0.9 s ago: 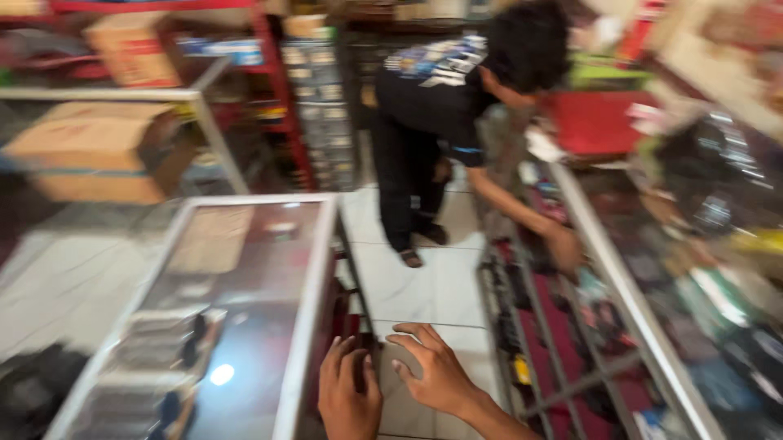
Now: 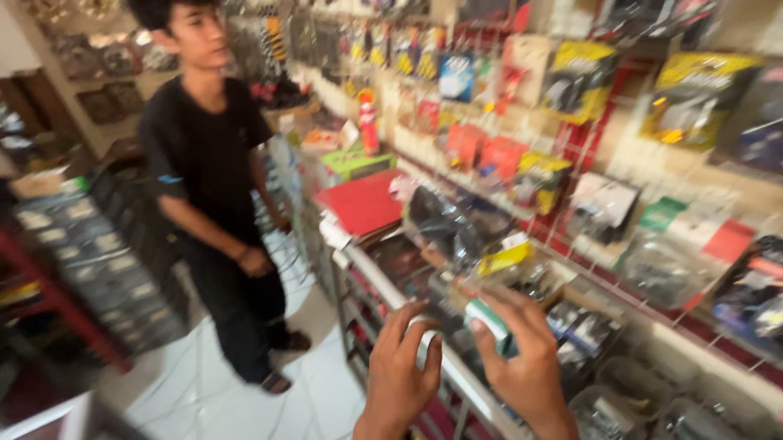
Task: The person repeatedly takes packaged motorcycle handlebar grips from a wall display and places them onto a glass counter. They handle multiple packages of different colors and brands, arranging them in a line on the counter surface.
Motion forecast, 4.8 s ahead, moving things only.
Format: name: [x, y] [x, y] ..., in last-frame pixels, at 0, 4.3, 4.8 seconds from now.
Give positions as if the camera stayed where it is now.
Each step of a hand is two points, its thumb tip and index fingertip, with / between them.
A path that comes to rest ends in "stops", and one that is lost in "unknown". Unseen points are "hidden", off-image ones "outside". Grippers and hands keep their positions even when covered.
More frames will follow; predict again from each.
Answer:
grey grips in tan blister pack: hidden outside [329, 223]
right hand: [477, 320]/[482, 293] outside [354, 233]/[358, 193]

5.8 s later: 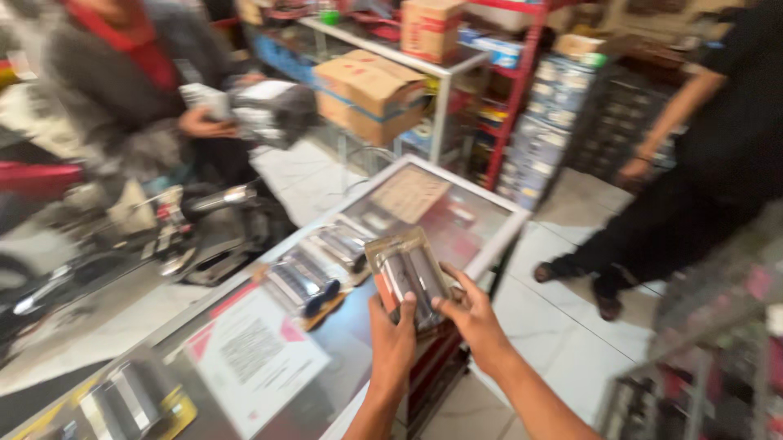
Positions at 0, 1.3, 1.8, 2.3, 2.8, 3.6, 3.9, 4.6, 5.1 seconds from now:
grey grips in tan blister pack: [407, 279] [321, 243] [312, 253] [312, 253] [312, 253] hidden hidden hidden hidden
left hand: [409, 295]/[391, 287] [335, 268]/[300, 249] [274, 303]/[243, 280] [210, 407]/[170, 390] outside unknown
right hand: [435, 303]/[438, 267] [332, 239]/[346, 223] [284, 287]/[278, 257] [217, 398]/[197, 370] outside unknown

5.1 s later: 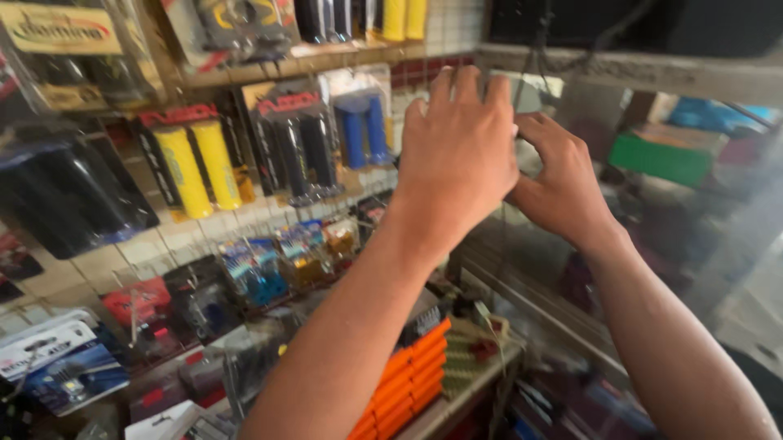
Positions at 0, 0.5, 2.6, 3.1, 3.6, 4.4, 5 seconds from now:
yellow Fuzion grips pack: [401, 20] outside [422, 10] [449, 19] [476, 28] [543, 213] outside
left hand: [503, 136]/[492, 89] [431, 8]/outside unknown
right hand: [497, 166]/[500, 120] [448, 19]/outside outside unknown

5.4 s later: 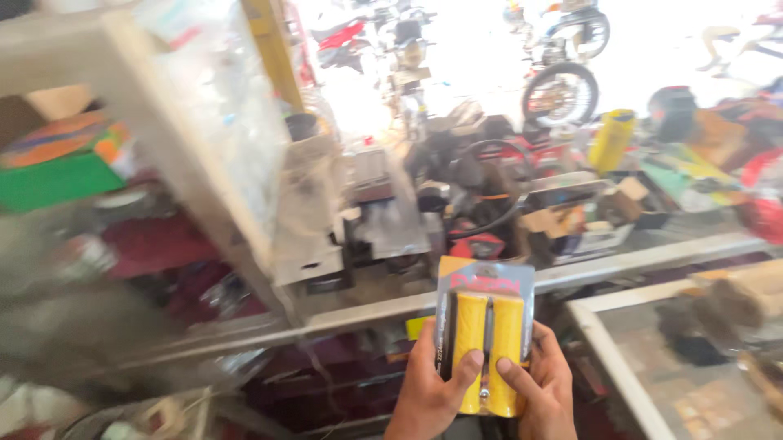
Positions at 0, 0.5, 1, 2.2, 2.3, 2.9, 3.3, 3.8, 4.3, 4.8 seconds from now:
yellow Fuzion grips pack: [486, 340] outside outside outside outside outside outside hidden hidden hidden
left hand: [479, 352]/[465, 318] outside outside outside outside outside [776, 355]/[764, 340] outside outside outside
right hand: [501, 360]/[514, 317] outside outside outside outside outside outside outside outside outside

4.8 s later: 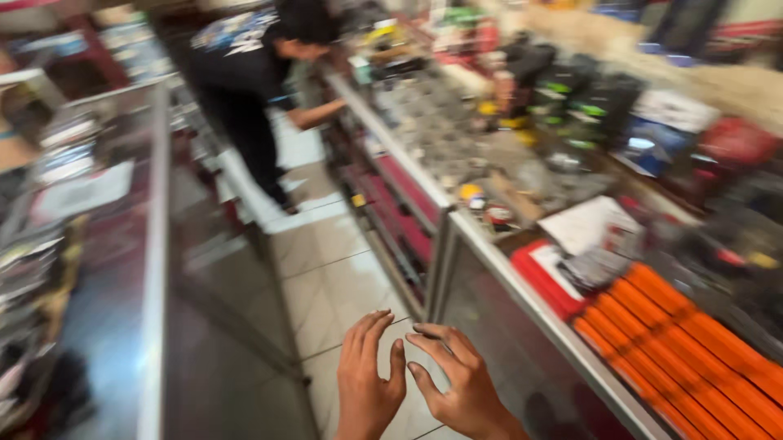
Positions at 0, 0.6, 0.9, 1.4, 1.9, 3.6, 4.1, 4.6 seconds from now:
left hand: [398, 343]/[390, 317] [705, 409]/[718, 363] outside unknown
right hand: [413, 366]/[411, 338] outside outside unknown

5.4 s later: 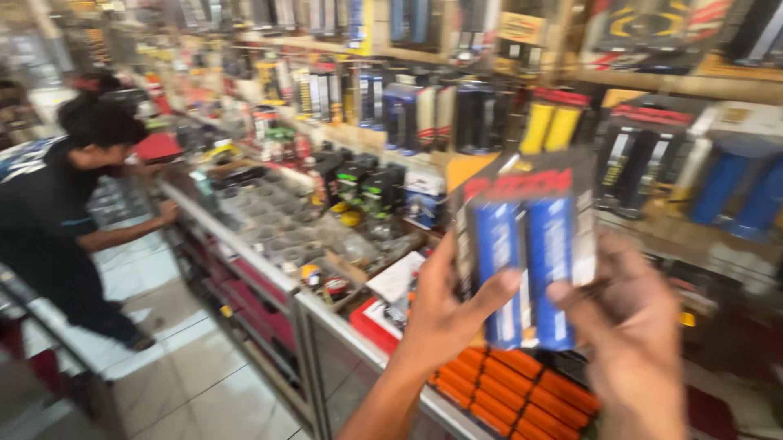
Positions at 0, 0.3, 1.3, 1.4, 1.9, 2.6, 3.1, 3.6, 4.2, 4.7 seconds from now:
blue Fuzion grips pack: [524, 254] [332, 327] outside outside outside outside outside outside outside outside
left hand: [512, 279]/[503, 229] [321, 350]/[323, 320] outside outside outside outside outside unknown
right hand: [555, 287]/[576, 234] [358, 340]/[369, 295] [15, 439]/[26, 407] outside/[1, 413] outside outside outside outside outside outside

